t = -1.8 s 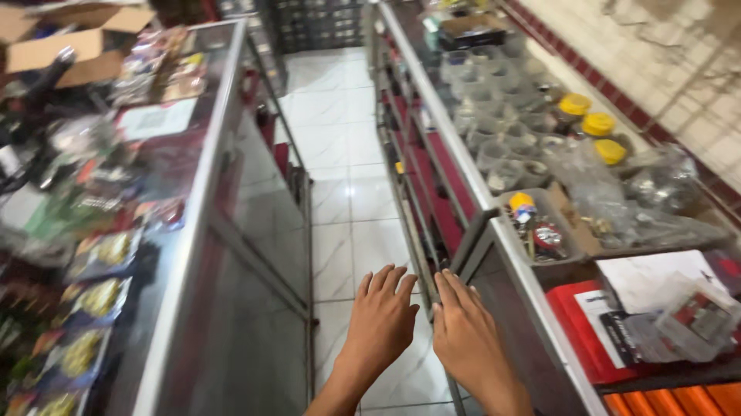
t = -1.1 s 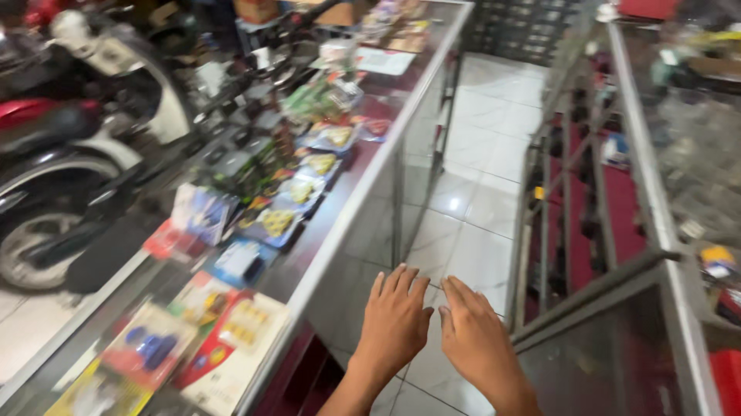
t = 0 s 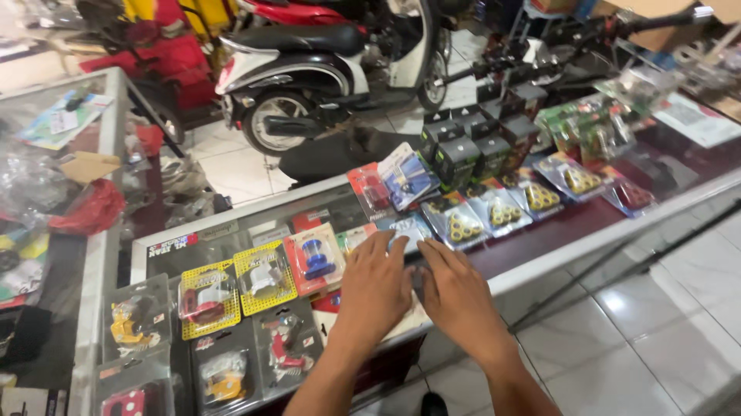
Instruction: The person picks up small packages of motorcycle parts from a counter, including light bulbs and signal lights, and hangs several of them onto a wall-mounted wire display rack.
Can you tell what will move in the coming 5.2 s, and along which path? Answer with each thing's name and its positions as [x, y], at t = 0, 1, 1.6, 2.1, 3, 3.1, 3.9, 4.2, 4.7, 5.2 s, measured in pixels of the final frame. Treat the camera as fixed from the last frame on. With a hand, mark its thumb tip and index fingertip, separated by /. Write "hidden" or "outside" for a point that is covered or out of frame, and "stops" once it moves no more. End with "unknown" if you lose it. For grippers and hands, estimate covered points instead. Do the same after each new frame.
red MBK blister package: [370, 190] [363, 178] [358, 176] [369, 138] [459, 250] [468, 260] [591, 379] outside outside outside
left hand: [408, 272]/[402, 237] [378, 185]/[363, 177] [371, 186]/[346, 185] [386, 161]/[358, 162] [472, 296]/[428, 267] [469, 322]/[422, 278] [537, 395]/[541, 398] outside outside outside
right hand: [426, 274]/[424, 244] [414, 204]/[404, 185] [412, 203]/[402, 183] [407, 169]/[405, 144] [482, 206]/[473, 200] [506, 214]/[501, 204] [667, 365]/[668, 351] outside outside outside

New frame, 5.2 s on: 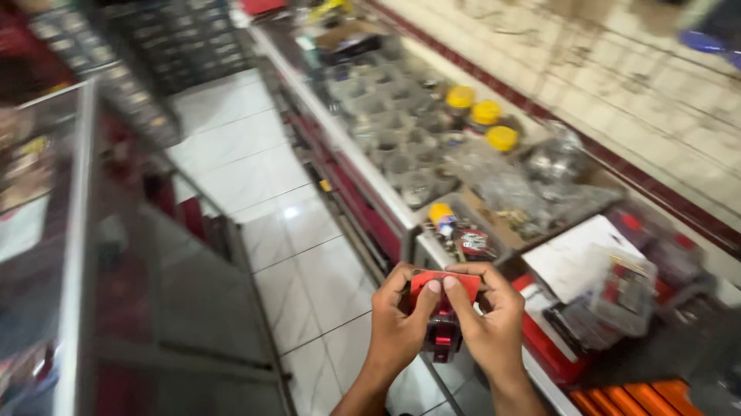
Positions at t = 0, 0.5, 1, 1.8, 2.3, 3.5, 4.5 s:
red MBK blister package: [443, 312] [524, 293] [597, 241] [709, 225] [734, 218] outside outside
left hand: [435, 282]/[433, 286] [534, 256]/[529, 259] [626, 215]/[629, 211] outside outside outside outside
right hand: [451, 281]/[451, 273] [548, 264]/[551, 263] [659, 233]/[670, 226] outside outside outside outside

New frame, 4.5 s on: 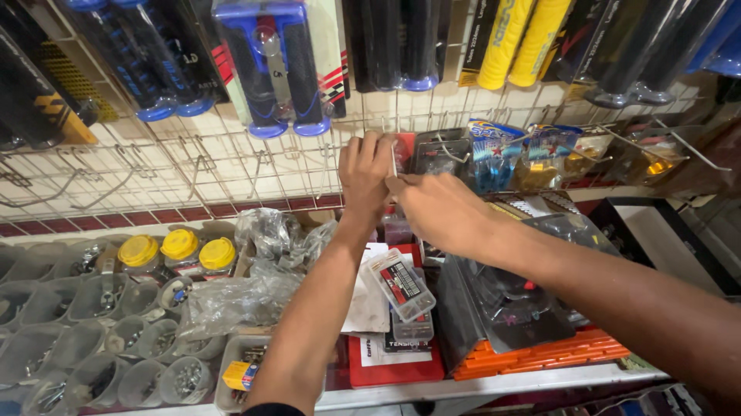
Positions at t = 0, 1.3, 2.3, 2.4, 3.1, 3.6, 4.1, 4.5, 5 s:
left hand: [393, 156]/[393, 133] [391, 177]/[383, 153] [340, 343]/[328, 308] [338, 352]/[323, 315] outside outside outside unknown
right hand: [414, 205]/[402, 190] [417, 257]/[405, 222] [355, 345]/[340, 309] [352, 352]/[336, 317] outside/[346, 413] outside outside outside unknown

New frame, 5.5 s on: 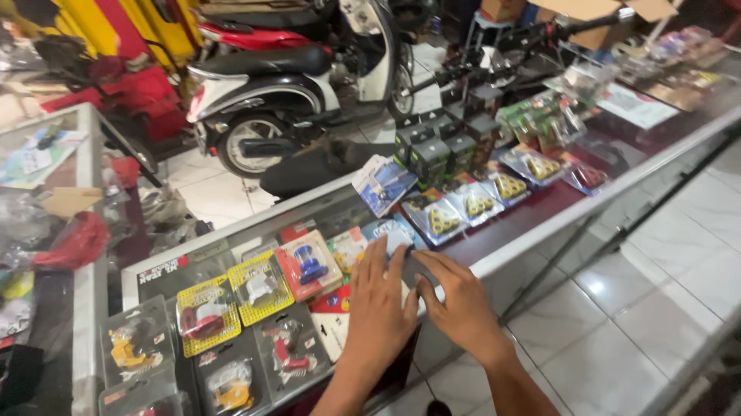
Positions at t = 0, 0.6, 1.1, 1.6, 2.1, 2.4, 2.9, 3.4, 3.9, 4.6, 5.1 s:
blue and white Neolux bulb package: [387, 184] [389, 182] [382, 178] [384, 179] [377, 182] [371, 181] [367, 178] [379, 183] [381, 213] [386, 278] [426, 323]
stack of blue and white bulb packages: [372, 178] [374, 175] [370, 172] [369, 176] [388, 170] [390, 172] [394, 172] [394, 178] stops
left hand: [415, 290]/[401, 243] [382, 192]/[366, 189] [391, 177]/[354, 192] [391, 182]/[359, 192] [389, 186]/[341, 193] [390, 184]/[337, 189] [392, 182]/[336, 181] [408, 187]/[347, 181] [373, 175]/[364, 175] [382, 244]/[361, 231] [419, 284]/[411, 283]
right hand: [419, 278]/[417, 253] [409, 194]/[405, 172] [398, 195]/[391, 157] [398, 200]/[393, 178] [393, 205]/[397, 183] [392, 197]/[401, 185] [398, 195]/[399, 171] [401, 197]/[394, 190] [405, 226]/[396, 215] [394, 259]/[389, 238] [433, 301]/[432, 288]

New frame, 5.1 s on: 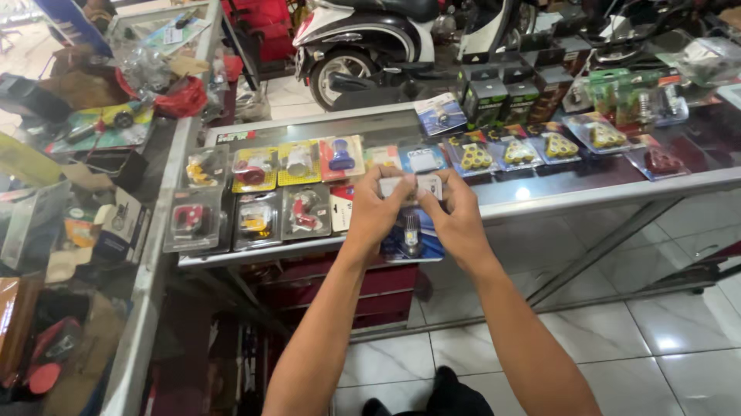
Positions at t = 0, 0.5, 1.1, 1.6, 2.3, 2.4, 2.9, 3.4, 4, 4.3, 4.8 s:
blue and white Neolux bulb package: [411, 217] [477, 188] [504, 165] [502, 161] [501, 168] [504, 168] [536, 167] [563, 180] [576, 231] [589, 281] [664, 400]
left hand: [411, 176]/[407, 178] [476, 164]/[470, 164] [501, 152]/[495, 151] [499, 154]/[491, 153] [492, 175]/[487, 168] [494, 178]/[493, 168] [516, 197]/[516, 185] [533, 215]/[536, 216] [543, 260]/[550, 245] [579, 294]/[582, 277] [666, 397]/[674, 379]
right hand: [419, 193]/[422, 184] [486, 170]/[488, 161] [510, 154]/[511, 147] [508, 150]/[508, 146] [516, 172]/[516, 157] [517, 170]/[518, 158] [560, 161]/[560, 146] [599, 145]/[597, 141] [610, 207]/[607, 204] [627, 260]/[624, 258] [727, 394]/[722, 389]

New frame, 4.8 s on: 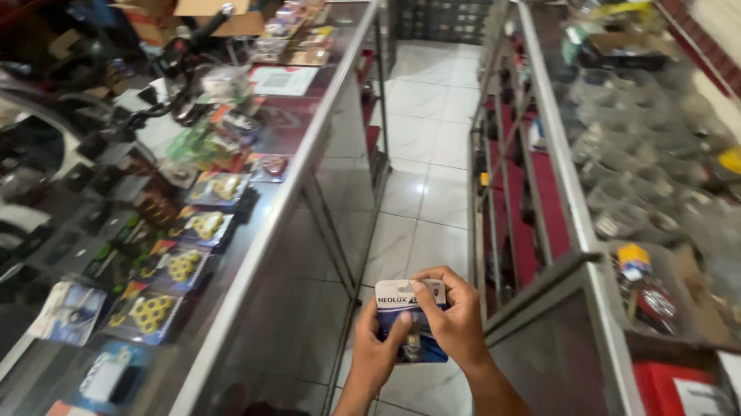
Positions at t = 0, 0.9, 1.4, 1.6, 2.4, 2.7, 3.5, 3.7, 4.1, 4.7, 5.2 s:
blue and white Neolux bulb package: [411, 320] [636, 402] [678, 379] [700, 364] outside outside outside outside outside outside outside
left hand: [410, 315]/[403, 296] [651, 368]/[640, 371] [700, 357]/[692, 356] [730, 347]/[721, 346] outside outside outside outside outside outside outside
right hand: [417, 284]/[414, 282] [666, 378]/[661, 376] [720, 373]/outside outside outside outside outside outside outside outside outside

